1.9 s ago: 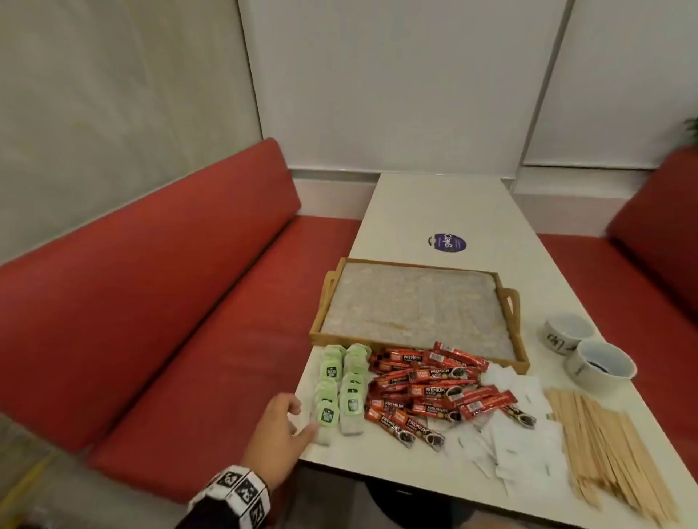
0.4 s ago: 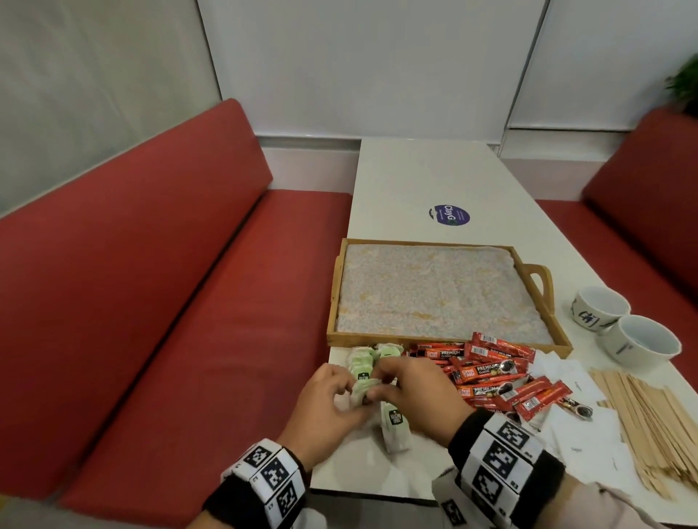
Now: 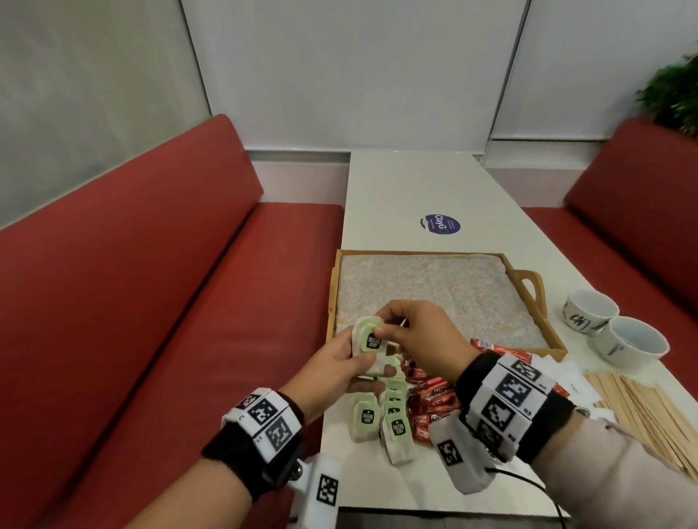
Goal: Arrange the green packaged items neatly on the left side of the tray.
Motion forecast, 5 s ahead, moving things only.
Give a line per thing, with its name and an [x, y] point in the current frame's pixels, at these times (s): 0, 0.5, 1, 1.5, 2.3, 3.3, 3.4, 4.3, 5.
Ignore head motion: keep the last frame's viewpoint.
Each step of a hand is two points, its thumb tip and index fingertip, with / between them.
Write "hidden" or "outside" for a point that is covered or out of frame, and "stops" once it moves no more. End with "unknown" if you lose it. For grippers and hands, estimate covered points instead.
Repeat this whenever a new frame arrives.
green-tagged tea bag: [370, 342] [369, 295] [357, 244] [347, 255] hidden [348, 248] stops
green-tagged tea bag: hidden [347, 288] [324, 248] [328, 247] [330, 247] [347, 257] stops
green-tagged tea bag: hidden hidden hidden hidden hidden [326, 244] [326, 244] [328, 247] [348, 257]
left hand: [375, 354]/[384, 328] [354, 287]/[365, 286] [326, 241]/[335, 244] [330, 241]/[337, 241] [330, 250]/[333, 242] [325, 243]/[332, 240] [325, 243]/[333, 240] [328, 245]/[333, 247] [336, 264]/[335, 253]
right hand: [374, 328]/[374, 329] [371, 286]/[375, 284] [364, 239]/[360, 238] [351, 247]/[349, 249] [340, 234]/[342, 248] [354, 260]/[354, 262] [354, 258]/[354, 261] [337, 270]/[339, 263] [354, 263]/[357, 265]

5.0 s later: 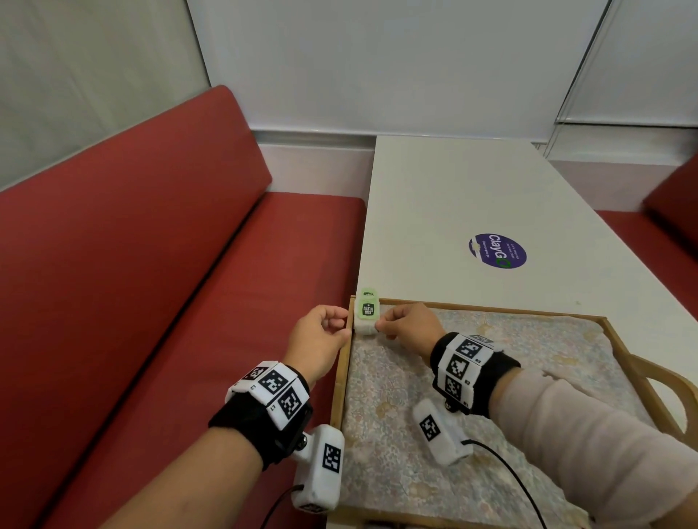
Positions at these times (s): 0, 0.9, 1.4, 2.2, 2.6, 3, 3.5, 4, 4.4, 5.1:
green-tagged tea bag: hidden hidden hidden outside outside outside outside [386, 374] [384, 325] [365, 329]
green-tagged tea bag: hidden hidden hidden hidden hidden hidden hidden [358, 369] [339, 315] [330, 314]
green-tagged tea bag: hidden hidden hidden hidden hidden hidden hidden [339, 352] [318, 305] [310, 307]
left hand: [347, 330]/[347, 313] [346, 331]/[347, 320] [341, 336]/[343, 327] outside outside outside [392, 483]/[397, 478] [355, 358]/[366, 351] [328, 308]/[335, 305] [322, 309]/[328, 305]
right hand: [375, 326]/[379, 331] [365, 343]/[370, 352] [364, 355]/[364, 361] outside outside outside [401, 523]/[417, 499] [389, 367]/[403, 377] [392, 331]/[389, 331] [365, 336]/[379, 321]

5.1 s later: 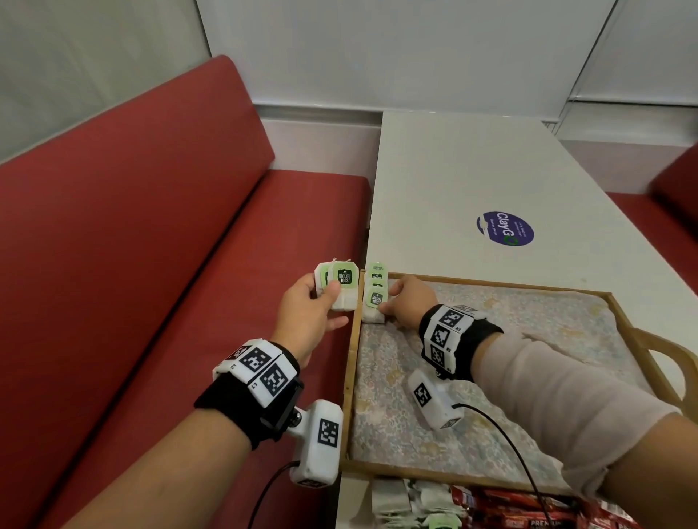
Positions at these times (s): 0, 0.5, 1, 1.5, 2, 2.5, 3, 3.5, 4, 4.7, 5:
green-tagged tea bag: [345, 284] [348, 287] [363, 291] [376, 315] [376, 311] stops
green-tagged tea bag: [324, 278] [326, 281] [339, 280] [335, 284] [339, 286] [344, 289] [377, 309] [374, 323] [374, 310] stops
left hand: [335, 280]/[342, 276] [339, 282]/[346, 278] [348, 282]/[356, 280] [333, 277]/[343, 279] [335, 280]/[340, 284] [342, 283]/[344, 290] [355, 310]/[353, 294] [356, 316]/[356, 302] [356, 318]/[358, 305] [344, 409]/[345, 404] [348, 525]/[354, 528]
right hand: [375, 309]/[389, 295] [369, 321]/[370, 319] [368, 285]/[376, 295] [379, 309]/[386, 315] [378, 307]/[390, 309] [366, 285]/[371, 296] [389, 311]/[392, 319] [385, 324]/[386, 329] [372, 357]/[371, 353] [384, 432]/[388, 423] outside

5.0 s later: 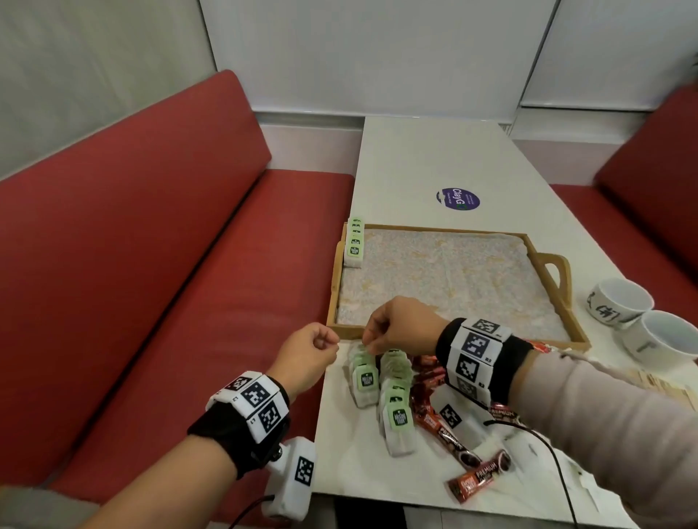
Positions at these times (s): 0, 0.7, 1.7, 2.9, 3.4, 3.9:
green-tagged tea bag: [365, 384] [365, 379] [373, 278] [354, 258] [353, 260] [352, 252]
left hand: [334, 348]/[337, 341] [363, 373]/[353, 373] [371, 269]/[373, 270] [331, 236]/[328, 230] [332, 236]/[328, 230] [329, 236]/[336, 238]
right hand: [366, 349]/[363, 344] [377, 367]/[369, 350] [370, 282]/[382, 281] [362, 259]/[364, 255] [357, 259]/[362, 262] [349, 242]/[353, 247]

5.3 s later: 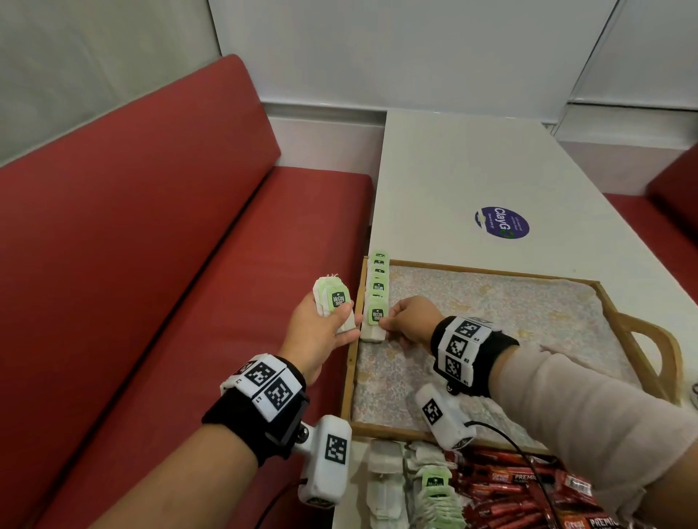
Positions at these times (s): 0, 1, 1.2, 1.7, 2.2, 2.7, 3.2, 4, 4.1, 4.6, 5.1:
green-tagged tea bag: [338, 303] [352, 307] [362, 314] [379, 334] [374, 333] [376, 333] [376, 333] hidden hidden hidden hidden
green-tagged tea bag: hidden [332, 294] [337, 300] [326, 298] [328, 298] [327, 299] [355, 305] [381, 335] [377, 345] stops
left hand: [348, 302]/[346, 290] [349, 310]/[351, 288] [357, 313]/[355, 291] [339, 302]/[338, 288] [340, 300]/[340, 288] [341, 298]/[341, 289] [353, 311]/[359, 294] [334, 303]/[342, 295] stops
right hand: [378, 323]/[386, 324] [367, 289]/[369, 302] [364, 302]/[371, 309] [381, 328]/[384, 325] [374, 326]/[385, 325] [376, 336]/[373, 327] [367, 288]/[368, 293] [384, 328]/[386, 326] [379, 339]/[381, 334] [375, 334]/[382, 332] [374, 362]/[376, 367]

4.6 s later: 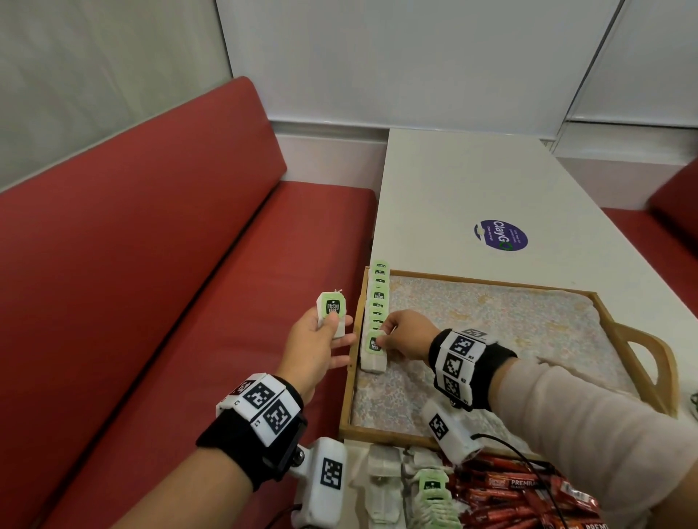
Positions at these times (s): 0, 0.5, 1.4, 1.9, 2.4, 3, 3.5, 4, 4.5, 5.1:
green-tagged tea bag: [332, 311] [330, 312] [373, 346] [375, 360] [374, 358] [373, 361] [373, 361] [373, 361] [373, 361] hidden
green-tagged tea bag: hidden hidden hidden hidden hidden [385, 503] [385, 503] [389, 481] [399, 421] [387, 352]
green-tagged tea bag: hidden hidden hidden hidden hidden hidden hidden hidden [377, 415] [346, 354]
left hand: [333, 311]/[342, 305] [331, 310]/[342, 306] [345, 336]/[346, 334] [357, 359]/[368, 356] [377, 375]/[378, 364] [366, 398]/[376, 391] outside/[387, 447] [378, 471]/[387, 449] [388, 418]/[390, 406] [333, 343]/[342, 350]
right hand: [375, 341]/[382, 339] [374, 368]/[375, 373] [383, 338]/[385, 341] [381, 353]/[386, 355] [385, 356]/[391, 353] [390, 364]/[399, 362] [402, 416]/[412, 422] [423, 436]/[431, 440] [398, 433]/[405, 418] [394, 343]/[398, 358]

